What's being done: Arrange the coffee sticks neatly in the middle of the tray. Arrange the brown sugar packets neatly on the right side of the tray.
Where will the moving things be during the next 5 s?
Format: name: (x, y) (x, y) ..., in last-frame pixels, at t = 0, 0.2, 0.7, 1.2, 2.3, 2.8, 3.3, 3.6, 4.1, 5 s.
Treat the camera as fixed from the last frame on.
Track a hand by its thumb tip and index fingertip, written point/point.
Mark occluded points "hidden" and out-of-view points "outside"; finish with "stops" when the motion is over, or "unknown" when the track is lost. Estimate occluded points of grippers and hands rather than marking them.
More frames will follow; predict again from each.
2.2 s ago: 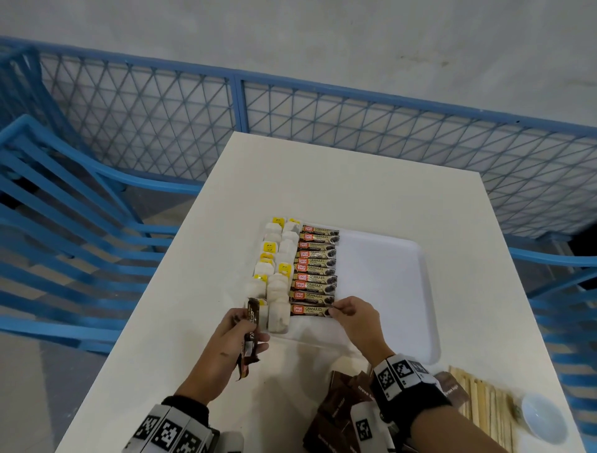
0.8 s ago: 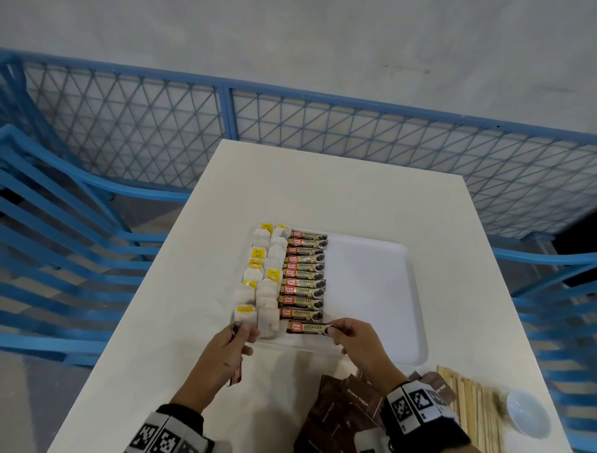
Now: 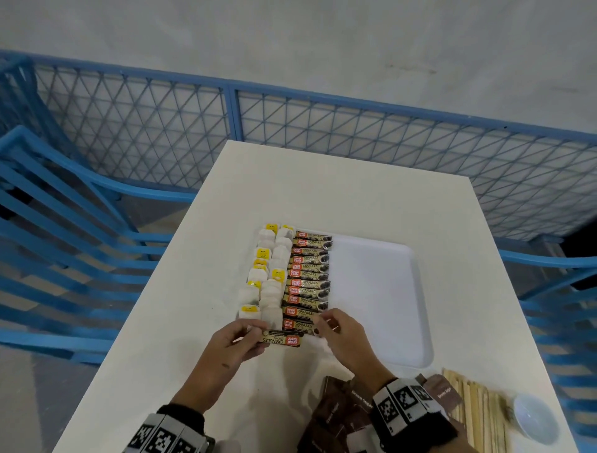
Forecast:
black and gold coffee stick: (280, 340) (293, 334) (314, 327) (301, 338) stops
bunch of brown sugar packets: hidden hidden hidden hidden (301, 403) (356, 386) (331, 375) (332, 379) (330, 378) (338, 346)
left hand: (258, 329)/(270, 329) (269, 332)/(273, 329) (318, 393)/(319, 387) (325, 418)/(323, 401) (296, 400)/(293, 399) (376, 406)/(377, 387) (345, 383)/(354, 360) (348, 391)/(362, 360) (344, 396)/(358, 380) (358, 351)/(357, 328)
right hand: (314, 315)/(315, 319) (301, 335)/(298, 333) (318, 324)/(309, 313) (301, 332)/(303, 327) (360, 417)/(364, 405) (380, 386)/(378, 381) outside/(414, 414) outside/(406, 436) outside (353, 339)/(357, 327)

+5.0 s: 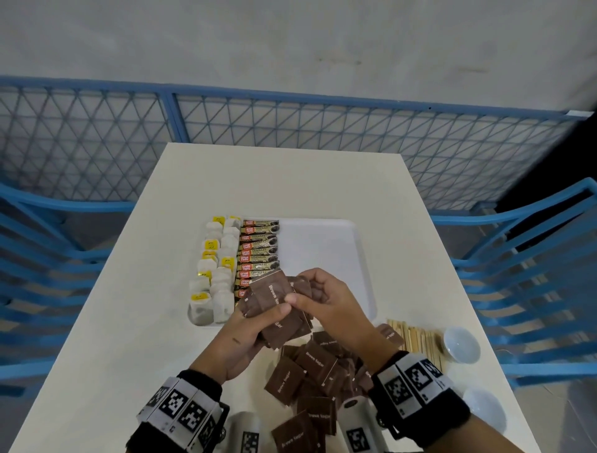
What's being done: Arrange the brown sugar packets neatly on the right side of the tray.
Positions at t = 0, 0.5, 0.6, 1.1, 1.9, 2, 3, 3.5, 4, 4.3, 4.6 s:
bunch of brown sugar packets: (275, 306) (219, 299) (220, 301) (218, 286) (225, 259) (224, 256) (232, 256) (234, 269) (228, 272) (227, 265) (225, 260)
brown sugar packet: hidden (279, 271) (267, 272) (262, 261) (290, 214) (289, 215) (286, 210) stops
brown sugar packet: hidden hidden hidden hidden hidden hidden (254, 241) (266, 240) (308, 223) (300, 216) (297, 213)
left hand: (291, 306)/(292, 289) (237, 303)/(240, 277) (234, 305)/(244, 278) (231, 289)/(238, 266) (239, 257)/(239, 247) (235, 257)/(238, 247) (245, 255)/(249, 245) (247, 272)/(246, 253) (246, 271)/(241, 254) (244, 267)/(240, 250) (236, 263)/(239, 248)
right hand: (288, 298)/(291, 286) (282, 272)/(272, 265) (270, 275)/(264, 267) (261, 275)/(255, 262) (295, 222)/(299, 218) (294, 221)/(298, 218) (259, 256)/(257, 267) (276, 245)/(275, 248) (316, 226)/(313, 225) (307, 220)/(310, 216) (304, 217)/(307, 213)

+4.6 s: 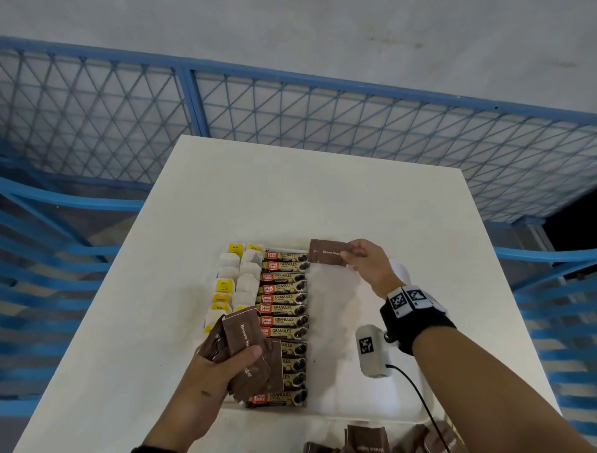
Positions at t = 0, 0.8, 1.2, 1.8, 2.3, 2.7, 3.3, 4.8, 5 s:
bunch of brown sugar packets: (243, 353) (248, 350) (247, 342) (229, 349) (231, 349) (226, 348) (230, 343) (252, 362) (239, 356)
brown sugar packet: (336, 253) (353, 256) stops
brown sugar packet: hidden hidden (283, 350) (305, 322) (342, 265) (323, 258) stops
brown sugar packet: hidden hidden hidden hidden hidden hidden hidden (308, 318) (350, 289)
left hand: (260, 380)/(261, 319) (268, 350)/(263, 320) (264, 340)/(265, 320) (266, 350)/(249, 325) (251, 346)/(250, 325) (252, 346)/(245, 322) (256, 345)/(249, 315) (287, 375)/(276, 328) (270, 349)/(261, 320)
right hand: (342, 254)/(346, 252) (365, 253)/(373, 246) (289, 341)/(293, 349) (313, 325)/(305, 315) (343, 271)/(342, 265) (329, 261)/(335, 256) (322, 261)/(332, 255) (312, 323)/(310, 317) (350, 299)/(349, 293)

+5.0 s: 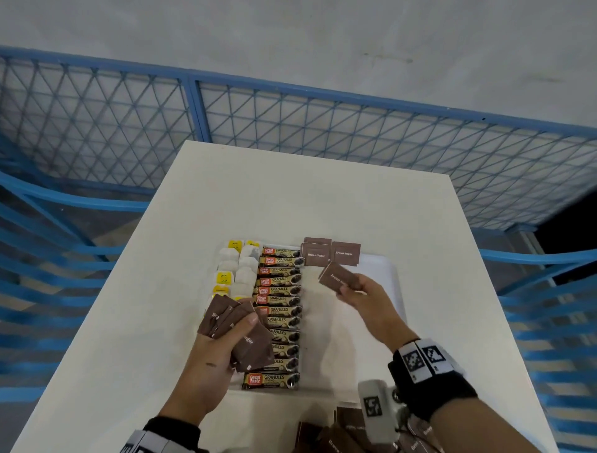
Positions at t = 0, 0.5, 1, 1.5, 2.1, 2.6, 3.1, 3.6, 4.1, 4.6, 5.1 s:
bunch of brown sugar packets: (237, 332) (237, 328) (241, 324) (241, 327) (241, 343) (232, 335) (232, 330) (240, 334) (254, 348) (268, 343) (271, 341)
brown sugar packet: (340, 279) (346, 257) stops
brown sugar packet: hidden hidden hidden hidden (288, 300) (323, 262) (316, 258) stops
brown sugar packet: hidden hidden hidden hidden hidden hidden hidden (255, 315) (280, 317) (344, 277) (346, 261)
left hand: (264, 324)/(257, 302) (260, 320)/(256, 308) (264, 322)/(261, 298) (267, 314)/(263, 298) (251, 353)/(254, 321) (258, 333)/(248, 307) (253, 328)/(246, 300) (254, 331)/(253, 306) (268, 363)/(276, 322) (289, 347)/(285, 318) (294, 361)/(287, 317)
right hand: (341, 290)/(340, 284) (352, 260)/(363, 248) (350, 260)/(360, 249) (253, 342)/(269, 336) (291, 313)/(289, 304) (325, 268)/(329, 267) (320, 263)/(333, 260) (278, 291)/(276, 314) (288, 320)/(292, 321) (347, 288)/(350, 284) (354, 265)/(357, 261)

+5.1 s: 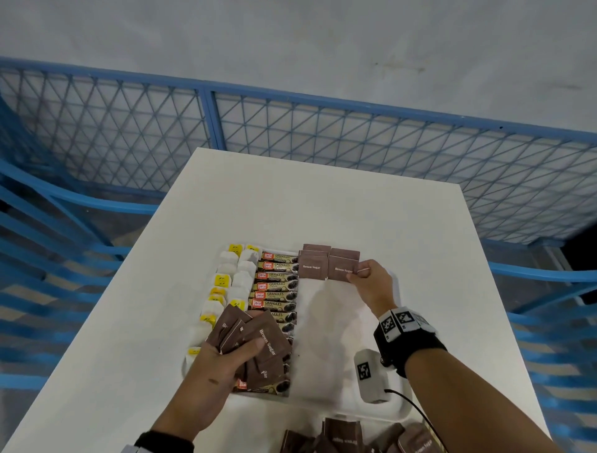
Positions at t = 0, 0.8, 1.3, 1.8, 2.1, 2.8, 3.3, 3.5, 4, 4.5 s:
bunch of brown sugar packets: (250, 344) (249, 349) (220, 360) (198, 347) (196, 342) (206, 347) (226, 346) (237, 348) (247, 347) (242, 341)
brown sugar packet: hidden (274, 332) (276, 324) (323, 275) (316, 271) stops
brown sugar packet: hidden hidden hidden hidden hidden (222, 346) (259, 336) (289, 321) (344, 281) (341, 276)
left hand: (267, 366)/(272, 321) (265, 345)/(263, 320) (236, 371)/(246, 343) (214, 362)/(224, 325) (214, 353)/(218, 326) (222, 353)/(226, 323) (244, 341)/(247, 323) (260, 354)/(264, 341) (270, 350)/(265, 326) (252, 346)/(260, 326)
right hand: (352, 273)/(355, 269) (284, 314)/(284, 334) (268, 334)/(265, 327) (325, 284)/(330, 273) (320, 277)/(332, 259) (297, 288)/(297, 288) (259, 351)/(263, 346) (291, 335)/(296, 331) (349, 288)/(354, 288) (347, 277)/(353, 278)

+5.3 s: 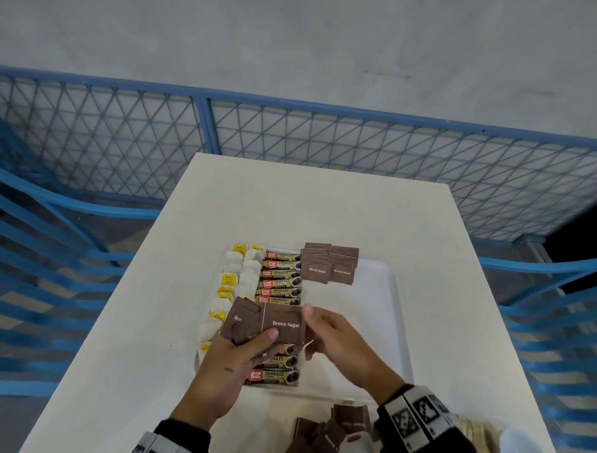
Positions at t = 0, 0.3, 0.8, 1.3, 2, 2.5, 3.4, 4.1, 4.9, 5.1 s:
bunch of brown sugar packets: (258, 327) (243, 329) (234, 328) (242, 326) (245, 326) (245, 328) (260, 320) (263, 322) (254, 325) (258, 323)
brown sugar packet: (283, 324) (289, 314) (318, 274) stops
brown sugar packet: hidden hidden hidden (254, 322) (297, 307) (348, 277) (340, 271) stops
brown sugar packet: hidden hidden hidden hidden hidden hidden (268, 318) (295, 305) (343, 278) (342, 281)
left hand: (283, 344)/(276, 304) (261, 333)/(268, 315) (251, 334)/(254, 311) (266, 333)/(258, 307) (251, 318)/(258, 308) (253, 322)/(258, 307) (278, 324)/(269, 302) (276, 328)/(280, 309) (258, 331)/(266, 312) (269, 328)/(268, 308)
right hand: (300, 309)/(286, 326) (293, 324)/(289, 318) (321, 280)/(328, 279) (315, 275)/(322, 273) (308, 314)/(308, 310) (355, 284)/(360, 282) (333, 280)/(337, 281) (296, 314)/(294, 309) (344, 284)/(356, 274) (345, 284)/(358, 270)

